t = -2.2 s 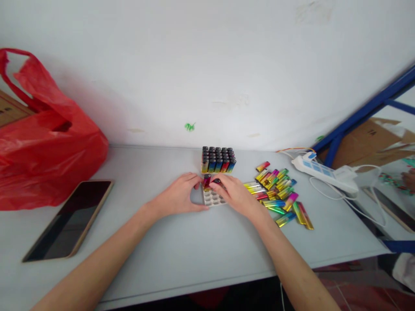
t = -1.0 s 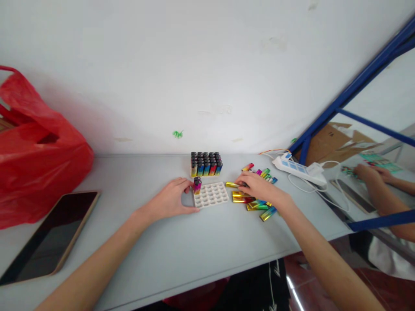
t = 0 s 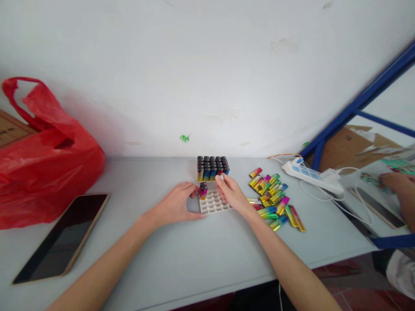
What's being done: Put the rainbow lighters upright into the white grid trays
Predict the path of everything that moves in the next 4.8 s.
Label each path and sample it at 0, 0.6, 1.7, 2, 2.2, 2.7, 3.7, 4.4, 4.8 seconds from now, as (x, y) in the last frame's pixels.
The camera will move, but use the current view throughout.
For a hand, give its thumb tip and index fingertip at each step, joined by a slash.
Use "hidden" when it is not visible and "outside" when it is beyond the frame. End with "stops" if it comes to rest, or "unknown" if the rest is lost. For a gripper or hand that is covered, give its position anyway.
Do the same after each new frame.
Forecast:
silver and gold lighter: (221, 180) (222, 183) (212, 193) (207, 195) stops
green and gold lighter: hidden hidden hidden hidden hidden hidden (269, 180) (237, 171) (223, 189)
right hand: (215, 176)/(219, 186) (215, 181)/(223, 195) (206, 194)/(210, 199) (204, 199)/(210, 198) (204, 199)/(211, 202) (263, 176)/(266, 171) (262, 184)/(267, 173) (241, 158)/(235, 162) (213, 185)/(221, 198)

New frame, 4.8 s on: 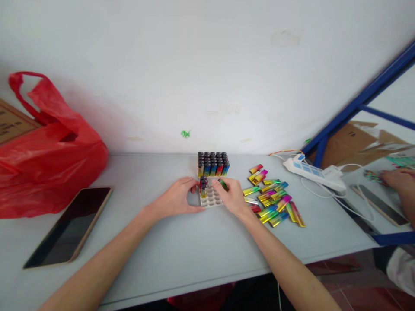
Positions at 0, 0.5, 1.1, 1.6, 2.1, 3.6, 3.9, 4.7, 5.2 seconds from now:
green and gold lighter: (222, 184) (224, 183) (221, 181) (210, 194) (205, 196) (203, 192) stops
green and gold lighter: hidden hidden hidden hidden hidden (230, 178) (223, 180) (226, 184) (215, 193)
right hand: (212, 180)/(221, 193) (214, 180)/(220, 192) (212, 179)/(215, 186) (206, 193)/(212, 197) (202, 198)/(213, 198) (227, 164)/(222, 176) (216, 176)/(222, 189) (217, 181)/(218, 188) (209, 191)/(218, 197)

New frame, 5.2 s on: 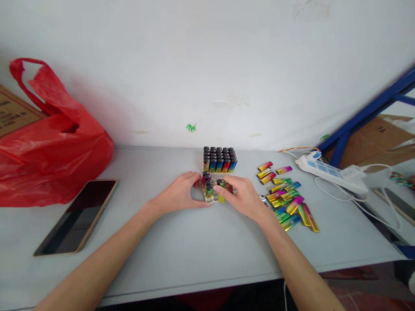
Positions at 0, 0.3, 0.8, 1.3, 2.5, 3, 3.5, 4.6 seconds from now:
green and gold lighter: (221, 191) (215, 194) (210, 194) (204, 198) stops
silver and gold lighter: (263, 198) (263, 198) (263, 198) (263, 198) (228, 179) (227, 178) (227, 180) (218, 180)
right hand: (214, 188)/(224, 195) (213, 197)/(214, 196) (209, 199)/(222, 200) (255, 195)/(251, 190) (217, 176)/(229, 190) (217, 179)/(223, 190) (217, 180)/(224, 188) (216, 179)/(217, 182)

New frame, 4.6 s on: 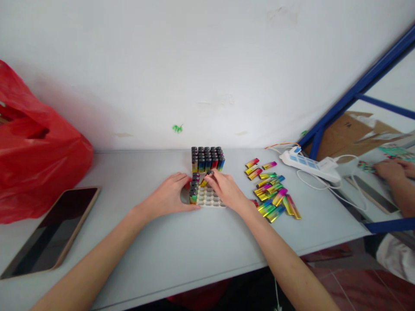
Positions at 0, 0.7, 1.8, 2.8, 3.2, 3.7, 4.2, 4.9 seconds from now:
red and gold lighter: (254, 203) (244, 204) (214, 168) (219, 179) (219, 177) (207, 183) (204, 182) (203, 183)
green and gold lighter: hidden hidden hidden (263, 205) (263, 205) (263, 205) (263, 205) (263, 214)
right hand: (205, 179)/(206, 182) (247, 201)/(244, 197) (212, 167)/(212, 170) (211, 177)/(217, 188) (211, 175)/(211, 178) (208, 184)/(206, 183) (203, 187)/(211, 189) (267, 222)/(260, 208)

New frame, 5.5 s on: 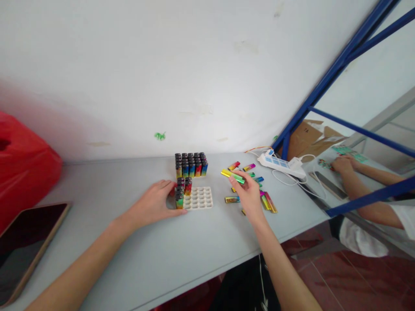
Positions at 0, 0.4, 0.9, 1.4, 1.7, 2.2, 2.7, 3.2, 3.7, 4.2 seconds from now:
green and gold lighter: (233, 176) (209, 161) (206, 174) (205, 179) (204, 182) (195, 188) (189, 191) stops
red and gold lighter: (233, 166) (233, 166) (233, 166) (233, 166) (233, 166) (233, 166) (233, 166) (233, 166) (228, 168) (213, 165)
right hand: (231, 178)/(231, 173) (207, 160)/(208, 163) (199, 172)/(207, 185) (196, 177)/(204, 189) (196, 179)/(201, 190) (192, 188)/(196, 191) (188, 195)/(196, 196) (231, 164)/(233, 157) (226, 172)/(227, 165) (215, 158)/(214, 154)

